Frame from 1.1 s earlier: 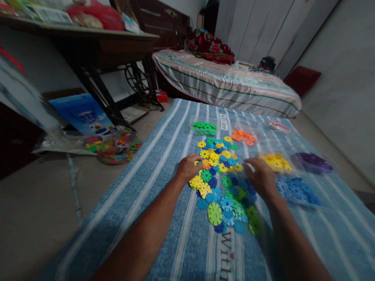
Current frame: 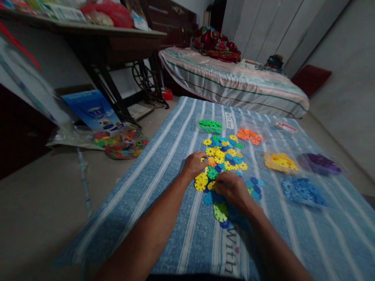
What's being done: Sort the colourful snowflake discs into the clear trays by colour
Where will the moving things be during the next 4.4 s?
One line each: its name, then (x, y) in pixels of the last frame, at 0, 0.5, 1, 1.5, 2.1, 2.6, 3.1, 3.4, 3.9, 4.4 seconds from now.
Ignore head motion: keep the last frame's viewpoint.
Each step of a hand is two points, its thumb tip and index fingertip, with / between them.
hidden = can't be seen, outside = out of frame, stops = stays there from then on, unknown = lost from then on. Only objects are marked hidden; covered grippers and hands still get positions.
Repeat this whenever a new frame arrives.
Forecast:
yellow snowflake disc: (212, 186) (231, 167) hidden hidden hidden hidden hidden hidden hidden hidden
yellow snowflake disc: (202, 180) (202, 180) (202, 180) (202, 180) (202, 180) (202, 180) (202, 180) (202, 180) (204, 186) (225, 171)
right hand: (219, 183)/(216, 187) (238, 168)/(237, 169) (266, 167)/(266, 166) (219, 193)/(219, 188) (222, 192)/(222, 184) (225, 191)/(226, 188) (280, 155)/(283, 156) (220, 182)/(218, 178) (204, 193)/(204, 186) (228, 176)/(229, 178)

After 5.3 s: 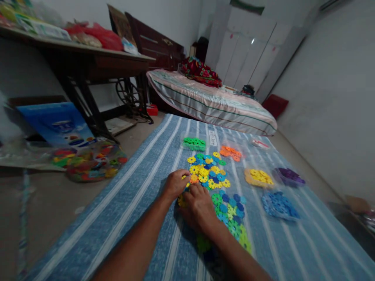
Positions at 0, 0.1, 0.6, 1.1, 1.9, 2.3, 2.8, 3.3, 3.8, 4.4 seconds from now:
yellow snowflake disc: (182, 201) (182, 200) (199, 194) (249, 180) hidden hidden hidden hidden hidden hidden
lime green snowflake disc: hidden hidden (185, 210) (185, 210) (187, 208) (209, 207) (211, 206) (212, 205) stops
small yellow snowflake disc: hidden hidden hidden hidden hidden (187, 207) (185, 207) (196, 204) hidden hidden
right hand: (180, 206)/(183, 200) (181, 205)/(182, 200) (202, 194)/(200, 199) (244, 176)/(242, 175) (187, 212)/(187, 208) (206, 205)/(205, 206) (186, 208)/(187, 207) (198, 201)/(200, 206) (243, 177)/(241, 177) (228, 183)/(227, 190)

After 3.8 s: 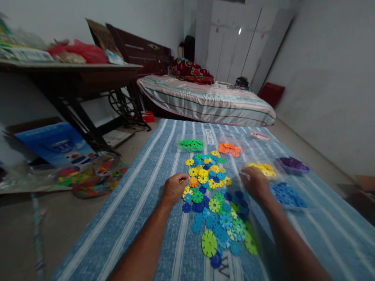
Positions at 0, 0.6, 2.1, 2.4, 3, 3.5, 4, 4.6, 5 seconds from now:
orange snowflake disc: (193, 182) (193, 182) (193, 182) (195, 182) (195, 181) (212, 190) (217, 192) hidden hidden
left hand: (185, 182)/(189, 179) (184, 179)/(187, 177) (191, 186)/(193, 179) (194, 185)/(195, 181) (193, 178)/(192, 181) (211, 185)/(209, 190) (212, 187)/(209, 193) (184, 178)/(185, 180) (187, 180)/(188, 183)
right hand: (243, 173)/(241, 173) (229, 181)/(230, 188) (224, 187)/(222, 191) (224, 186)/(222, 191) (224, 186)/(223, 193) (218, 196)/(214, 190) (219, 192)/(219, 197) (235, 147)/(234, 146) (225, 180)/(222, 181)

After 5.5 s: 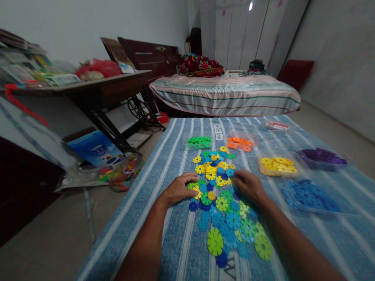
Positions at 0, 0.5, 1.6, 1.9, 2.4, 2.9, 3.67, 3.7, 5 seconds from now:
yellow snowflake disc: (197, 193) (197, 189) (218, 182) (266, 159) (281, 153) (277, 156) (288, 160) (285, 160) hidden
left hand: (197, 195)/(199, 184) (197, 196)/(197, 188) (211, 191)/(209, 190) (194, 183)/(192, 182) (190, 189)/(189, 190) (191, 196)/(193, 191) (196, 195)/(190, 195) (196, 195)/(190, 196) (204, 192)/(201, 196)
right hand: (236, 178)/(233, 179) (236, 179)/(233, 179) (226, 186)/(224, 190) (269, 160)/(267, 161) (286, 155)/(285, 156) (280, 157)/(280, 158) (283, 159)/(285, 156) (280, 160)/(281, 158) (261, 165)/(260, 165)

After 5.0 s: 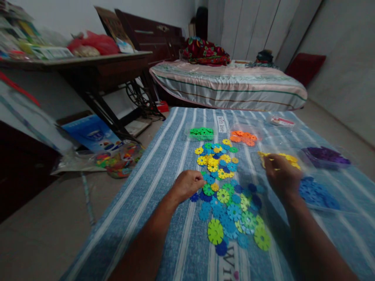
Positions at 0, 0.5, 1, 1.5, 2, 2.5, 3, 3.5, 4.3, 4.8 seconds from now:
small yellow snowflake disc: hidden hidden hidden hidden hidden (206, 179) (218, 183) (273, 164) hidden hidden
left hand: (205, 183)/(202, 187) (201, 185)/(205, 186) (204, 191)/(207, 189) (207, 189)/(206, 191) (206, 182)/(203, 189) (207, 179)/(204, 186) (215, 183)/(214, 188) (203, 171)/(204, 172) (200, 172)/(201, 170) (200, 172)/(201, 169)
right hand: (266, 159)/(265, 159) (230, 178)/(229, 179) (214, 194)/(215, 190) (218, 186)/(217, 190) (241, 169)/(236, 171) (233, 174)/(230, 174) (224, 183)/(222, 186) (270, 159)/(266, 161) (229, 177)/(228, 177) (229, 177)/(229, 176)

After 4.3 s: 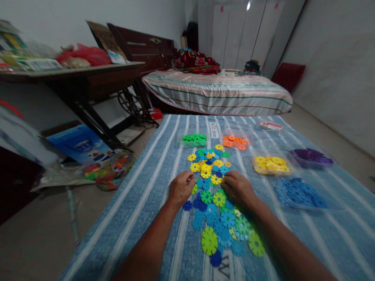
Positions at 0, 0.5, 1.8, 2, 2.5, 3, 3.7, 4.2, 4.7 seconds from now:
yellow snowflake disc: hidden hidden hidden hidden (223, 176) (225, 175) (261, 160) hidden hidden
yellow snowflake disc: (216, 180) (216, 180) (216, 180) (216, 180) (216, 180) (216, 180) (216, 180) (216, 178) (224, 172)
right hand: (223, 183)/(223, 184) (223, 183)/(223, 182) (224, 181)/(224, 182) (225, 180)/(225, 182) (228, 178)/(225, 181) (229, 177)/(227, 180) (264, 161)/(260, 158) (217, 186)/(216, 178) (229, 174)/(226, 177)

